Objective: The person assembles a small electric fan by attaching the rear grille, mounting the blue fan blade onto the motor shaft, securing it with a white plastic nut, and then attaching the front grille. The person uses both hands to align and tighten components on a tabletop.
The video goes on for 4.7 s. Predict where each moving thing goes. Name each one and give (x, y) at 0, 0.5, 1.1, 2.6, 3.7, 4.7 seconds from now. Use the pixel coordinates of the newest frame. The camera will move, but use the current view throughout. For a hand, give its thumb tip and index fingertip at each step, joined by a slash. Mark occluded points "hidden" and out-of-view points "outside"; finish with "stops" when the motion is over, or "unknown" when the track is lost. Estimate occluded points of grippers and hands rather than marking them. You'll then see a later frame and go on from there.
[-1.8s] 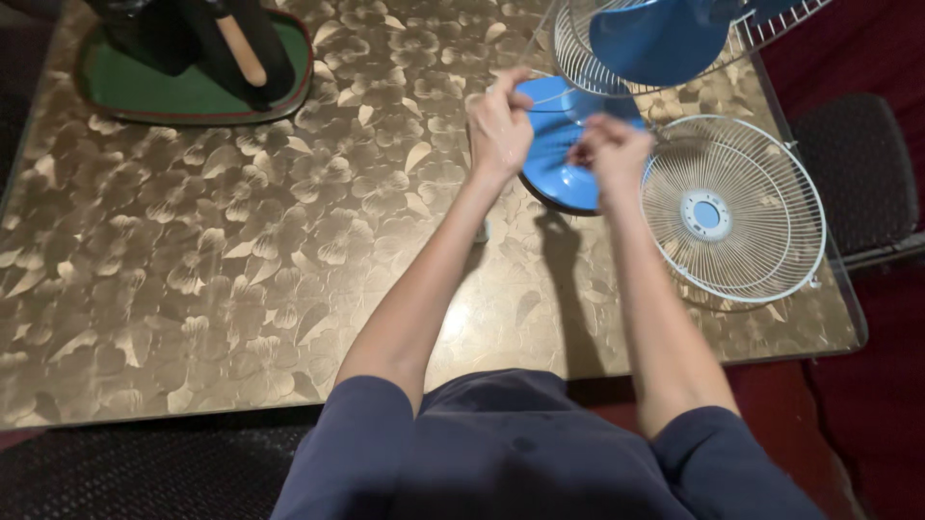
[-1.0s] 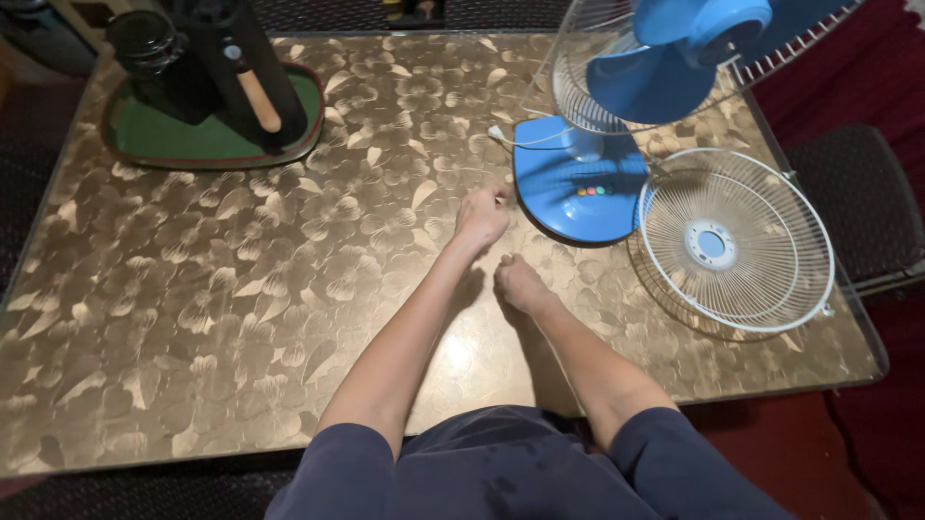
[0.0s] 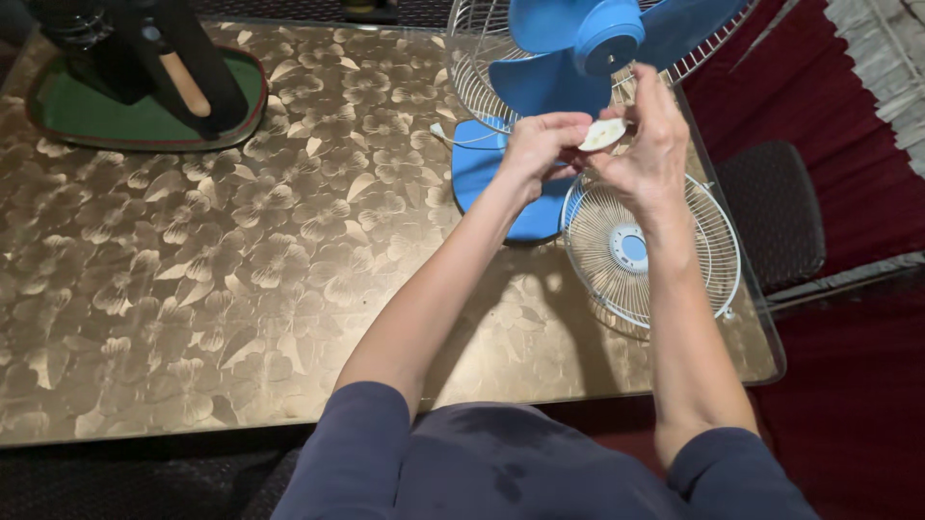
white plastic blade nut: (603, 134) (629, 103) (637, 38) (608, 21) stops
left hand: (583, 130)/(588, 121) (596, 117)/(598, 98) (566, 76)/(542, 71) (601, 46)/(581, 46) (604, 36)/(582, 47) (600, 51)/(578, 55)
right hand: (580, 143)/(629, 68) (614, 126)/(625, 101) (613, 66)/(633, 63) (597, 60)/(623, 44) (593, 63)/(624, 48) (621, 47)/(623, 41)

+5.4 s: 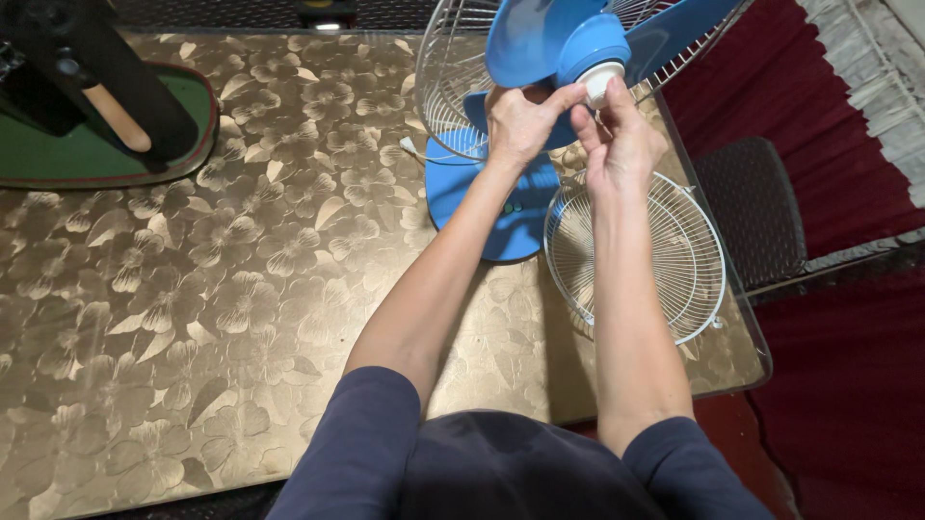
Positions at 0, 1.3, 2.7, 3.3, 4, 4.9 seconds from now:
right hand: (613, 83)/(607, 92) (596, 80)/(599, 88) (630, 84)/(625, 87) (621, 83)/(614, 91) (615, 91)/(603, 107) (577, 95)/(603, 98)

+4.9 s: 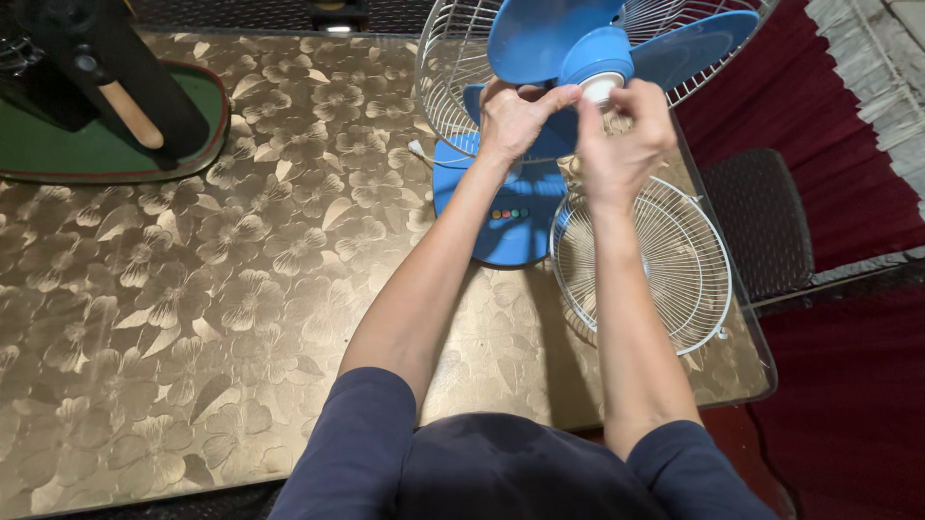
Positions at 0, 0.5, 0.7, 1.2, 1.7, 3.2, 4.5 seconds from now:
white wire front fan grille: (646, 264) (646, 264) (646, 264) (646, 264) (646, 264) (646, 264) (674, 279)
left hand: (574, 93)/(555, 83) (576, 93)/(553, 76) (573, 93)/(547, 87) (575, 91)/(552, 84) (576, 92)/(549, 76) (520, 130)/(514, 112) (614, 328)/(617, 322)
right hand: (585, 98)/(611, 101) (610, 84)/(606, 96) (588, 93)/(610, 104) (601, 82)/(586, 113) (579, 100)/(595, 112) (596, 153)/(607, 164) (674, 328)/(657, 296)

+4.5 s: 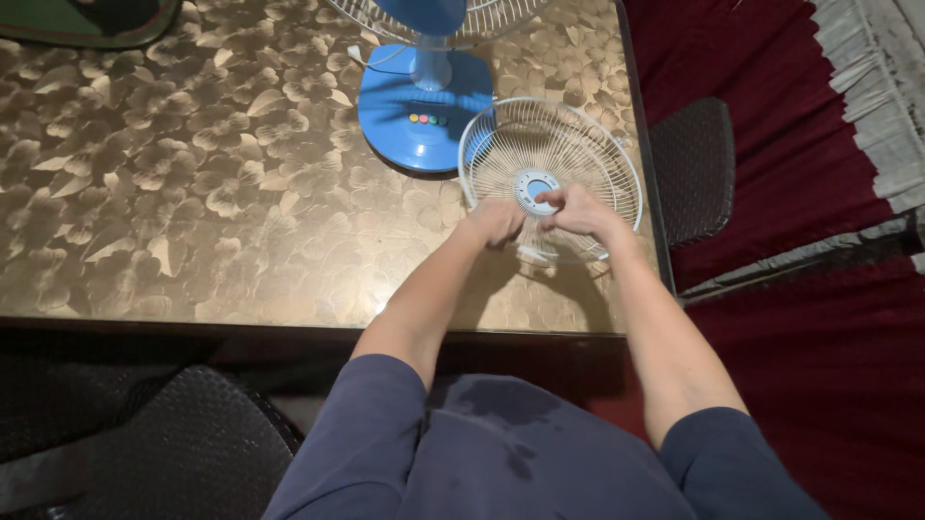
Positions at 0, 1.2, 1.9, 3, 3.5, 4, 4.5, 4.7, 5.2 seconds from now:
white wire front fan grille: (548, 181) (450, 162) (411, 14) outside outside outside outside stops
left hand: (504, 239)/(508, 234) (394, 37)/(405, 33) outside outside outside outside outside outside outside
right hand: (539, 228)/(534, 199) (582, 68)/(580, 89) outside outside outside outside outside outside outside

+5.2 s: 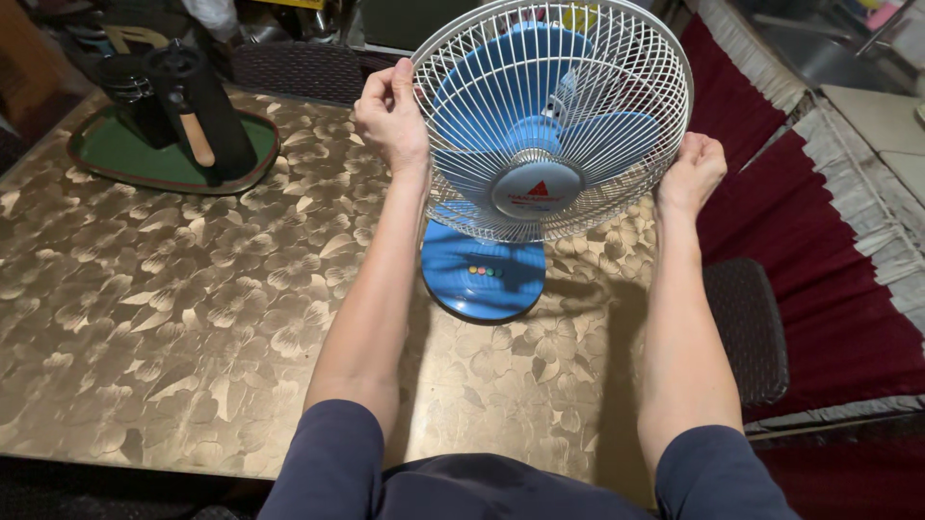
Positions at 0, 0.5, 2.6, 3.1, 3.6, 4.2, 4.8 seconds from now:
left hand: (403, 60)/(410, 75) (392, 96)/(353, 62) (398, 138)/(405, 143) (398, 141)/(406, 140) (395, 141)/(400, 139) (384, 135)/(392, 134) (382, 134)/(386, 130)

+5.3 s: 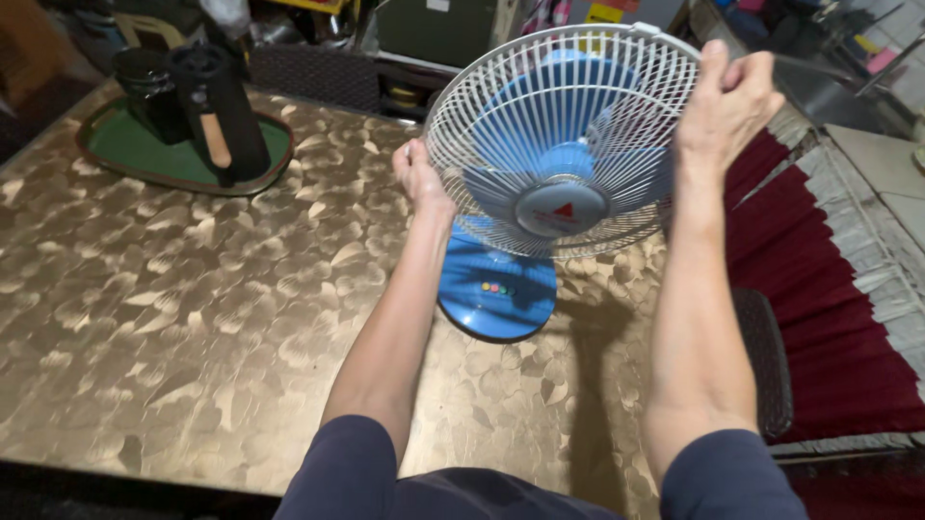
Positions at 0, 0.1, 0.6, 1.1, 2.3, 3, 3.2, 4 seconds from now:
left hand: (410, 143)/(416, 140) (411, 140)/(414, 139) (401, 142)/(418, 142) (410, 131)/(427, 138) (419, 147)/(422, 141) (617, 87)/(618, 39) (663, 128)/(700, 72) (675, 198)/(735, 131)
right hand: (714, 45)/(721, 83) (714, 48)/(723, 78) (725, 45)/(718, 76) (736, 50)/(721, 87) (733, 49)/(718, 84) (733, 61)/(729, 86) (729, 95)/(727, 91) (710, 194)/(701, 178)

